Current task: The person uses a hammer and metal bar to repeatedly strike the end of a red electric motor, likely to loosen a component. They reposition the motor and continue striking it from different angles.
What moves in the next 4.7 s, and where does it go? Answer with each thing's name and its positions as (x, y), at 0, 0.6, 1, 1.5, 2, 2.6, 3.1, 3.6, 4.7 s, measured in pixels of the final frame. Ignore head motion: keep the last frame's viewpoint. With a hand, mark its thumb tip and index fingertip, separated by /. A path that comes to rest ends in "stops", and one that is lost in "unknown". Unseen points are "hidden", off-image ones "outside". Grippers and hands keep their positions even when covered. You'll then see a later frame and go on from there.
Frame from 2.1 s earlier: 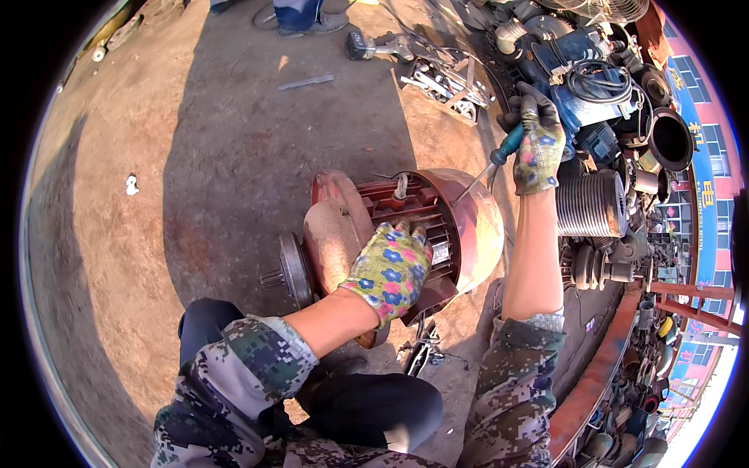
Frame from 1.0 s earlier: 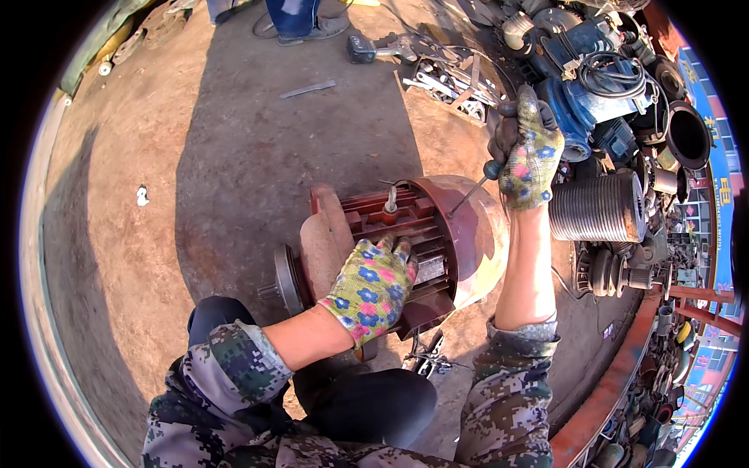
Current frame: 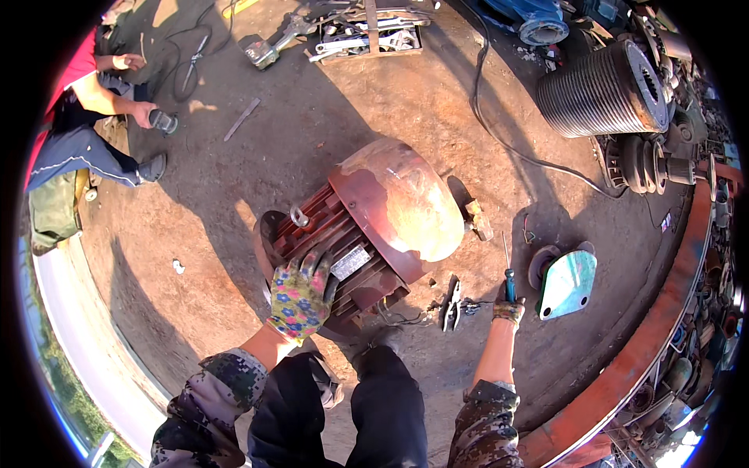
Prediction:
teal-handled screwdriver: (509, 271) (472, 265) stops
steel chisel bar: hidden hidden hidden (325, 44) (324, 57) (362, 112) (368, 134) (360, 136) (451, 305)
rusty short sledgehammer: (475, 222) (475, 222) (475, 222) (475, 222) (475, 222) (475, 222) (465, 250) (499, 294) (420, 383)
left hand: (330, 281)/(328, 253) (336, 295)/(332, 267) (333, 56)/(332, 53) (342, 51)/(332, 55) (322, 58)/(334, 65) (348, 128)/(366, 147) (351, 159)/(369, 172) (358, 177)/(365, 162) (453, 312)/(452, 299)
right hand: (522, 295)/(515, 284) (411, 177)/(431, 167) (413, 189)/(431, 179) (413, 199)/(433, 181) (413, 200)/(433, 182) (447, 182)/(448, 180) (446, 243)/(455, 258) (487, 291)/(493, 285) (407, 368)/(413, 368)

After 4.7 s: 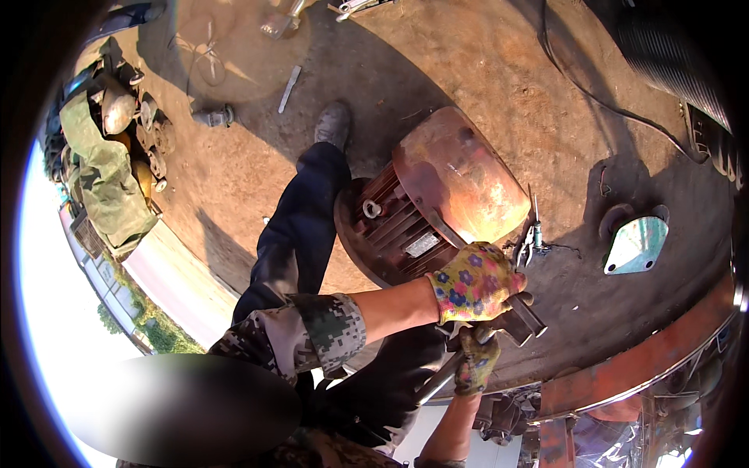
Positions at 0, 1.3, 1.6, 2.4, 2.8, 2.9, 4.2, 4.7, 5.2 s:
steel chisel bar: (501, 292) (483, 238) (484, 237) (365, 144) (368, 144) (370, 143) (389, 125) (413, 118) (467, 137)
rusty short sledgehammer: (474, 339) (558, 343) (587, 351) (520, 347) (533, 281) (534, 276) (543, 227) (541, 170) (564, 222)
left hand: (501, 300)/(503, 287) (506, 256)/(509, 245) (506, 256)/(505, 245) (361, 96)/(380, 126) (359, 102)/(376, 130) (360, 101)/(377, 130) (399, 86)/(408, 107) (434, 86)/(441, 109) (508, 119)/(497, 143)
right hand: (464, 328)/(471, 326) (545, 341)/(553, 327) (570, 335)/(571, 323) (502, 343)/(504, 335) (498, 280)/(512, 270) (500, 275)/(512, 266) (503, 229)/(517, 217) (497, 179)/(514, 169) (528, 217)/(535, 218)

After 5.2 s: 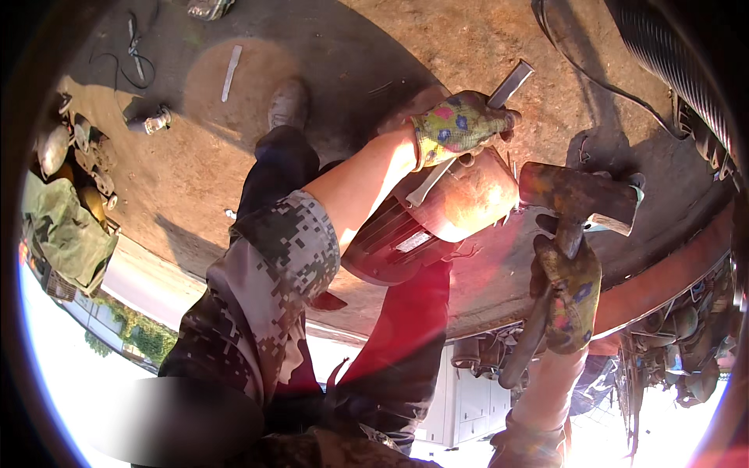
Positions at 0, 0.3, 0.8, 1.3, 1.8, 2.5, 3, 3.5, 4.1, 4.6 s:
steel chisel bar: (468, 136) (461, 133) (467, 134) (466, 128) (462, 129) (490, 158) (483, 156) (481, 169) (481, 180) (368, 133)
rusty short sledgehammer: (568, 238) (568, 251) (543, 263) (528, 269) (504, 278) (566, 264) (564, 269) (650, 256) (623, 241) (549, 287)
left hand: (518, 121)/(501, 143) (511, 112)/(500, 130) (514, 122)/(501, 142) (507, 106)/(501, 129) (504, 100)/(495, 123) (525, 160)/(506, 174) (511, 170)/(498, 176) (502, 197)/(494, 188) (503, 205)/(489, 198) (375, 81)/(385, 104)
right hand: (539, 241)/(540, 230) (547, 251)/(544, 240) (524, 265)/(523, 249) (512, 269)/(507, 260) (491, 280)/(491, 273) (548, 265)/(547, 256) (548, 271)/(545, 260) (629, 275)/(621, 255) (600, 258)/(594, 241) (531, 297)/(528, 284)

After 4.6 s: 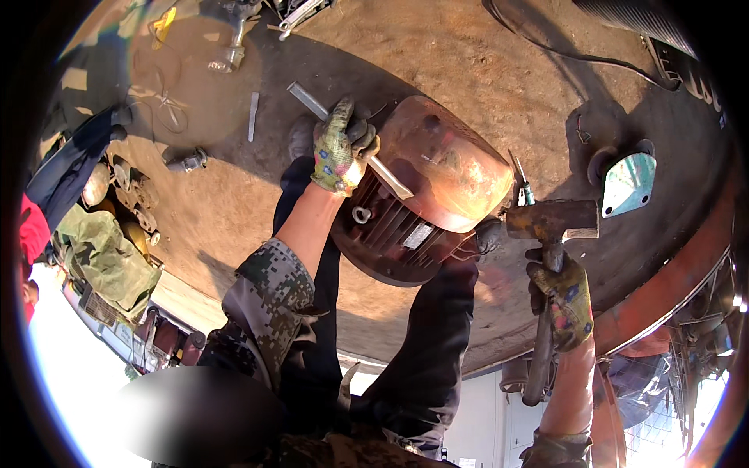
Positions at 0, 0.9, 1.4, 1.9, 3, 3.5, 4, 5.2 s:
steel chisel bar: (351, 140) (336, 150) (342, 152) (343, 154) (383, 186) (383, 192) (380, 195) (375, 187)
rusty short sledgehammer: (551, 255) (471, 139) (414, 100) (383, 94) (458, 135) (427, 239) (437, 248) (517, 236)
left hand: (349, 99)/(359, 115) (332, 116)/(347, 130) (337, 120)/(351, 133) (343, 122)/(354, 136) (393, 157)/(401, 166) (392, 168)/(394, 165) (390, 173)/(391, 174) (396, 186)/(378, 177)
right hand: (531, 266)/(531, 257) (439, 170)/(460, 162) (396, 140)/(410, 126) (365, 134)/(393, 124) (445, 164)/(451, 141) (429, 255)/(433, 225) (436, 270)/(448, 248) (512, 250)/(517, 242)

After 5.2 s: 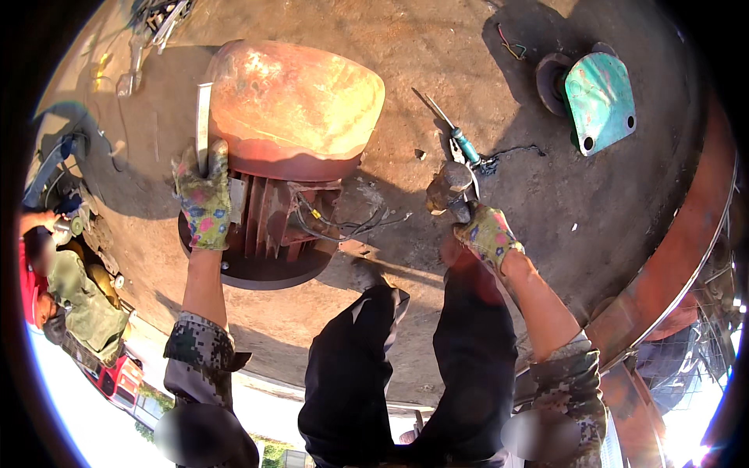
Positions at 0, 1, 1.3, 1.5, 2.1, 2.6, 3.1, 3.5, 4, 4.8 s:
steel chisel bar: (202, 158) (477, 221) (450, 185) (444, 176) (446, 177) (346, 165) (317, 185) (324, 188) (357, 183) (350, 158)
rusty short sledgehammer: (459, 205) (451, 214) (458, 207) (459, 205) (462, 207) (456, 206) (453, 206) (450, 208) (453, 206) (500, 249)
left hand: (224, 150)/(210, 148) (493, 224)/(504, 210) (475, 192)/(485, 179) (471, 188)/(478, 171) (485, 187)/(478, 182) (367, 144)/(362, 114) (320, 155)/(322, 138) (332, 159)/(339, 141) (382, 154)/(385, 152) (387, 140)/(383, 133)
right hand: (455, 226)/(463, 215) (426, 205)/(422, 199) (447, 215)/(446, 208) (451, 217)/(450, 208) (453, 217)/(454, 215) (448, 220)/(448, 210) (449, 220)/(447, 205) (448, 223)/(448, 206) (447, 220)/(444, 205) (589, 254)/(545, 222)

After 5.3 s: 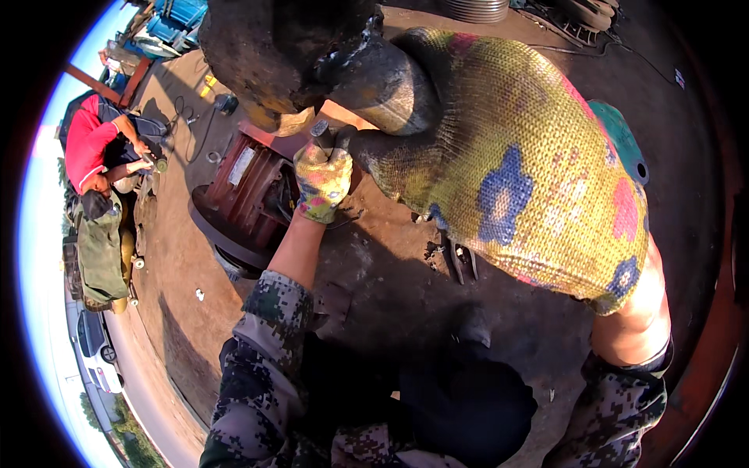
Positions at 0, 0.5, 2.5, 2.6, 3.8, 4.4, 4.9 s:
steel chisel bar: (324, 143) (314, 138) (367, 122) (368, 122) (367, 121) (367, 122) (390, 131)
rusty short sledgehammer: (351, 76) (472, 249) (490, 223) (489, 222) (492, 229) (490, 229) (494, 216)
left hand: (342, 136)/(340, 139) (324, 113)/(332, 113) (398, 90)/(382, 107) (398, 90)/(382, 108) (400, 90)/(383, 108) (399, 90)/(376, 108) (429, 115)/(403, 125)
right hand: (555, 174)/(501, 156) (455, 262)/(457, 256) (475, 229)/(474, 232) (475, 229)/(474, 232) (479, 236)/(478, 240) (477, 238)/(476, 236) (480, 222)/(477, 226)

